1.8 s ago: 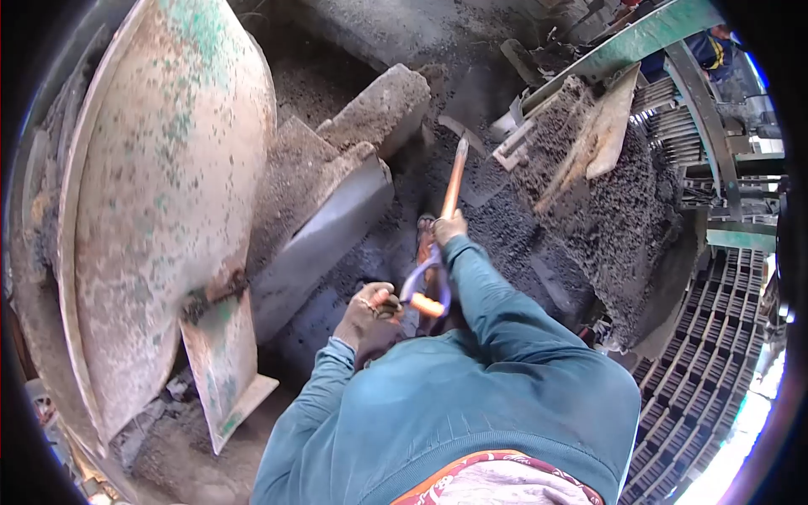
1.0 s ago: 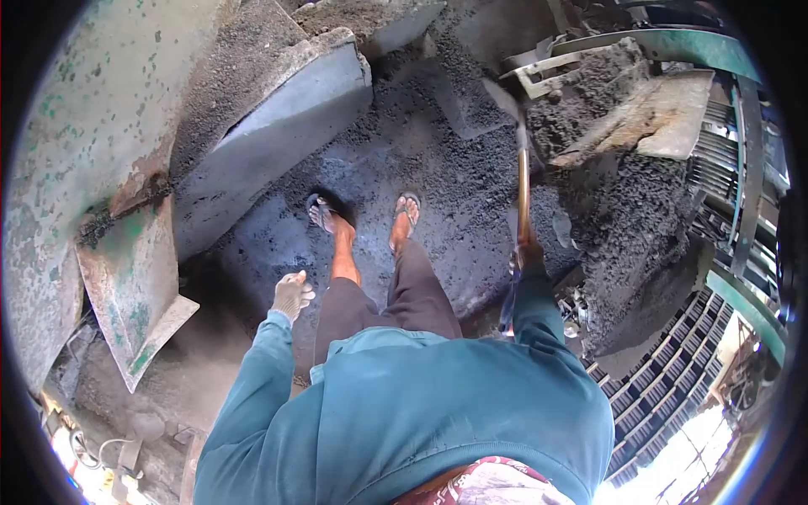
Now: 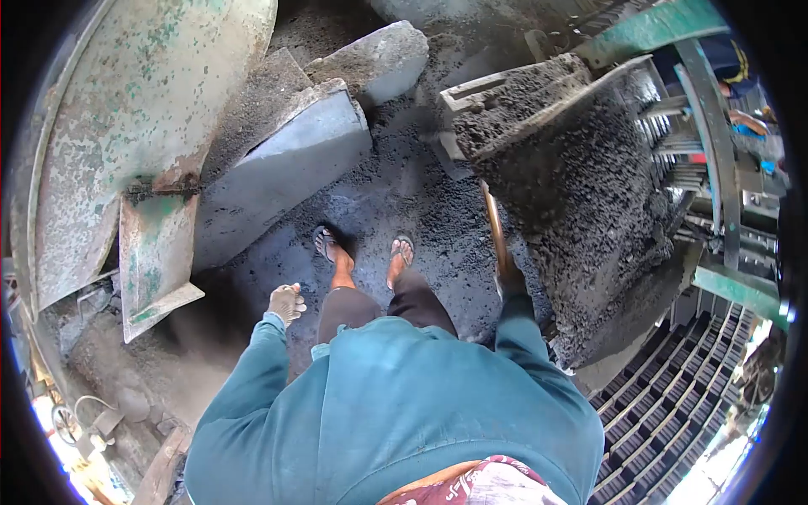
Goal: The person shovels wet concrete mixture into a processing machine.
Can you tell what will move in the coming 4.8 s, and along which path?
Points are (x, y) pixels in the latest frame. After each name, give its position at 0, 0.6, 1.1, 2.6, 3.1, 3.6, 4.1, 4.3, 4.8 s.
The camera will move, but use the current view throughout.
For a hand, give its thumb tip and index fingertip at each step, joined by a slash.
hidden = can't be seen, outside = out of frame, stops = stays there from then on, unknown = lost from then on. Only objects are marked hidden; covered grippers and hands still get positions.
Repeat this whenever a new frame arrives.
shovel with wooden shaft and purple D-grip: (497, 240) (456, 223) (484, 280) (477, 384) (497, 335) (502, 344) (504, 342) (494, 344) (493, 346)
left hand: (295, 284)/(296, 288) (310, 284)/(313, 288) (291, 288)/(293, 292) (463, 377)/(458, 378) (493, 319)/(490, 320) (491, 328)/(488, 326) (495, 326)/(492, 325) (478, 331)/(476, 330) (480, 332)/(478, 329)
right hand: (497, 261)/(504, 251) (468, 253)/(472, 238) (489, 310)/(495, 300) (426, 446)/(423, 444) (468, 381)/(467, 377) (465, 399)/(461, 395) (468, 396)/(464, 393) (455, 405)/(451, 401) (453, 404)/(451, 398)

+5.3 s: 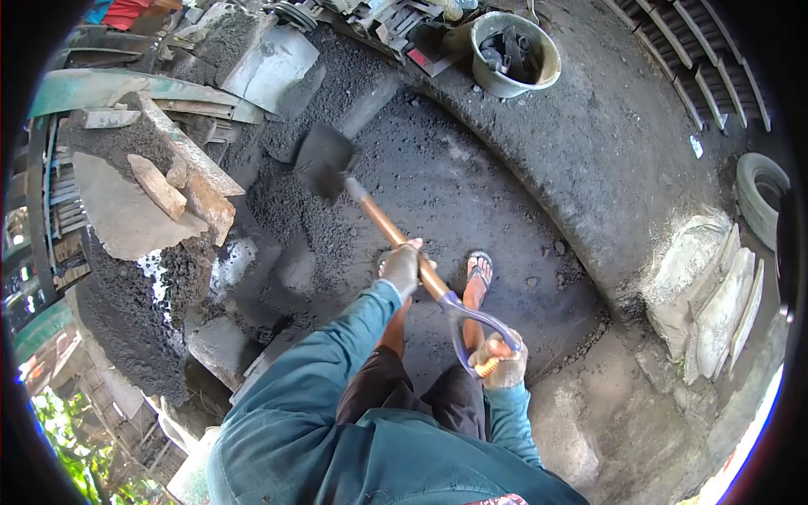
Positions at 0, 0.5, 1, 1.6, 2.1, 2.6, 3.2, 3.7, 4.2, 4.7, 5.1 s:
shovel with wooden shaft and purple D-grip: (395, 237) (370, 216) (385, 266) (365, 287) (473, 336) (369, 302) (345, 259) (419, 306) (489, 379) (489, 398) (374, 406)
left hand: (415, 235)/(417, 242) (387, 207)/(388, 215) (411, 263)/(416, 272) (387, 272)/(390, 278) (509, 338)/(507, 338) (390, 316)/(401, 321) (346, 353)/(348, 357) (425, 294)/(425, 297) (479, 361)/(489, 363) (471, 372)/(477, 374) (374, 451)/(376, 447)
right hand: (494, 338)/(491, 341) (456, 311)/(450, 308) (480, 357)/(482, 352) (421, 388)/(428, 379) (564, 418)/(562, 418) (437, 361)/(437, 359) (412, 312)/(415, 306) (496, 369)/(501, 368) (599, 407)/(600, 404) (609, 415)/(607, 412) (549, 407)/(548, 406)

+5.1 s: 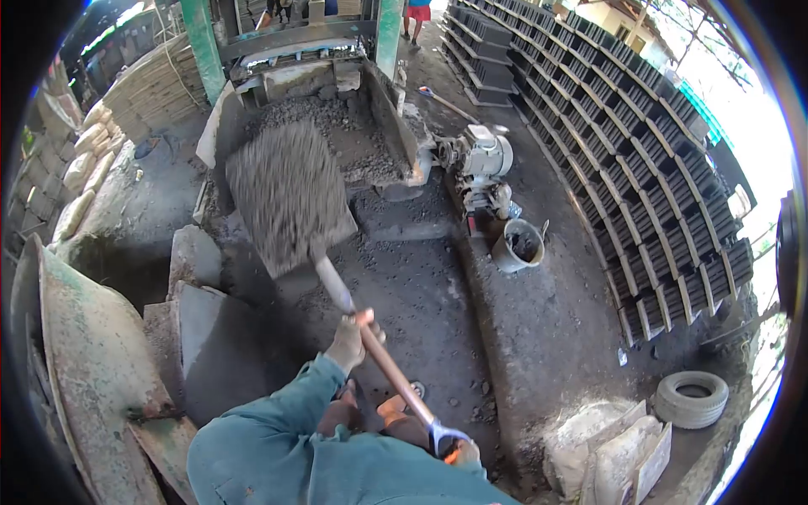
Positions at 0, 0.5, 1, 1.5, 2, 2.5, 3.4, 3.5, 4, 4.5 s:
shovel with wooden shaft and purple D-grip: (362, 328) (375, 382) (359, 354) (329, 295) (328, 271) (358, 312) (405, 374) (414, 374) (407, 291) (378, 270)
left hand: (372, 324)/(369, 328) (388, 378)/(387, 386) (359, 355)/(365, 369) (330, 299)/(333, 315) (283, 344)/(283, 349) (355, 322)/(358, 330) (433, 376)/(431, 379) (432, 374)/(431, 378) (409, 295)/(409, 298) (376, 273)/(374, 277)
right hand: (460, 445)/(459, 445) (457, 471)/(459, 468) (388, 410)/(388, 410) (334, 366)/(333, 365) (333, 325)/(333, 326) (388, 378)/(387, 380) (478, 472)/(481, 470) (480, 468)/(483, 466) (451, 323)/(449, 326) (404, 299)/(404, 300)

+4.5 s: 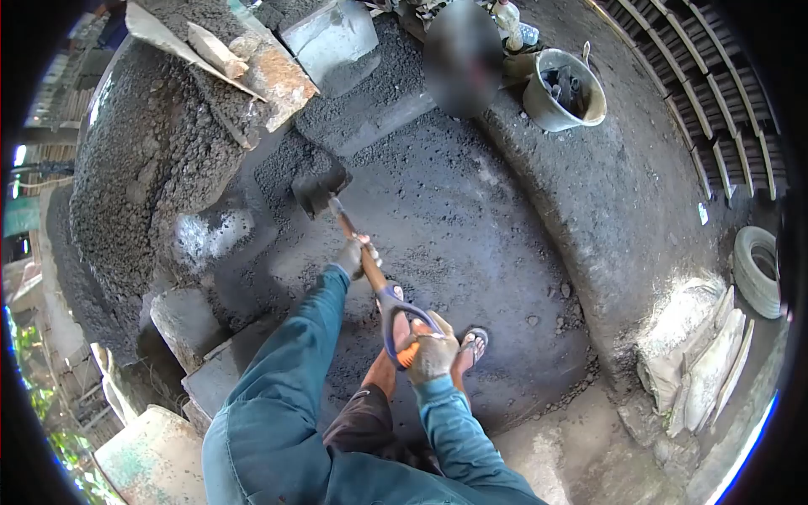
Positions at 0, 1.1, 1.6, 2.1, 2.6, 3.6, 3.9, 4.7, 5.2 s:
shovel with wooden shaft and purple D-grip: (361, 250) (465, 367) (468, 407) (322, 334) (282, 267) (479, 433) (425, 448) (463, 323) (528, 217)
left hand: (366, 234)/(367, 239) (478, 358)/(478, 355) (499, 433)/(500, 432) (338, 323)/(344, 331) (277, 354)/(280, 358) (507, 419)/(514, 421) (463, 459)/(472, 456) (355, 359)/(378, 356) (408, 314)/(444, 299)
right hand: (421, 319)/(423, 310) (554, 446)/(553, 449) (572, 470)/(574, 467) (362, 423)/(373, 415) (326, 325)/(328, 327) (622, 449)/(625, 442) (601, 400)/(600, 395) (591, 155)/(582, 139) (585, 89)/(575, 91)

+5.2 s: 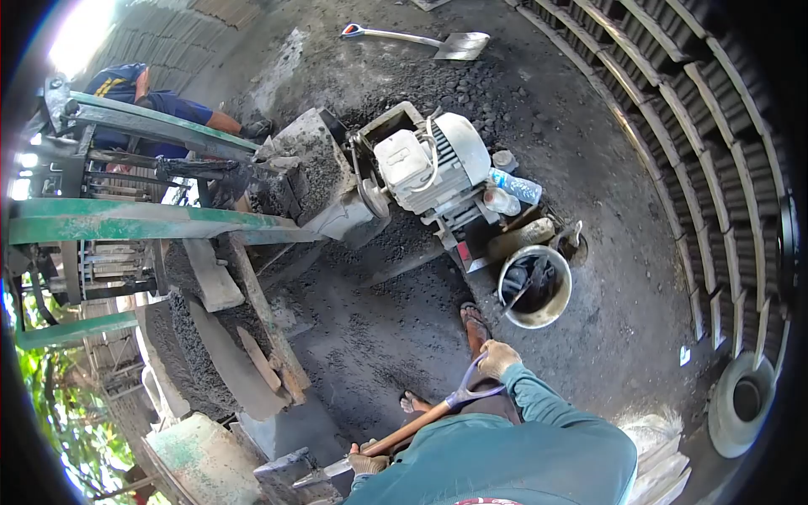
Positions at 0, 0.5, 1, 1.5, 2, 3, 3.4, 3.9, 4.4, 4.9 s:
shovel with wooden shaft and purple D-grip: (391, 439) (402, 428) (388, 467) outside (286, 502) (325, 454) (340, 428) (321, 479) (330, 464) outside
hinged metal mixer door: outside outside outside outside outside outside outside (255, 482) stops
left hand: (349, 447)/(363, 446) (362, 434)/(373, 437) (371, 466)/(378, 467) (350, 497)/(353, 497) outside (293, 493)/(291, 488) (280, 487)/(279, 486) (304, 458)/(318, 454) (323, 463)/(332, 464) (323, 503)/(323, 502)
right hand: (484, 361)/(486, 350) (502, 350)/(504, 338) (431, 399)/(423, 380) outside (285, 501)/(278, 498) (343, 457)/(343, 441) (361, 414)/(359, 389) (310, 479)/(319, 461) (324, 321)/(331, 310) (334, 499)/(329, 480)

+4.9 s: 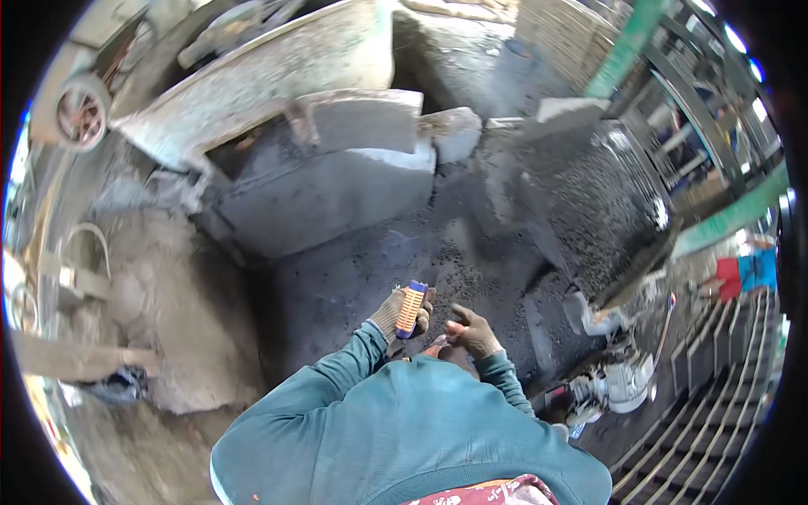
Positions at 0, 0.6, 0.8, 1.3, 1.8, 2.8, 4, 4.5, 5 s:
shovel with wooden shaft and purple D-grip: (414, 307) (294, 320) (300, 313) (257, 391) (245, 472) (257, 450) (186, 325) (191, 318) (199, 322)
flat metal scraper blade: hidden hidden hidden hidden hidden (143, 316) (208, 247) (217, 218) (191, 242)
left hand: (416, 289)/(430, 295) (302, 302)/(313, 303) (275, 323)/(292, 318) (219, 406)/(223, 411) (233, 474)/(233, 480) (251, 438)/(252, 444) (197, 315)/(191, 314) (200, 303)/(195, 303) (208, 311)/(204, 310)
right hand: (452, 323)/(459, 305) (326, 325)/(333, 265) (395, 229)/(395, 183) (357, 291)/(351, 284) (201, 334)/(199, 328) (157, 327)/(157, 326) (222, 228)/(227, 221) (223, 210)/(232, 209) (208, 224)/(212, 218)

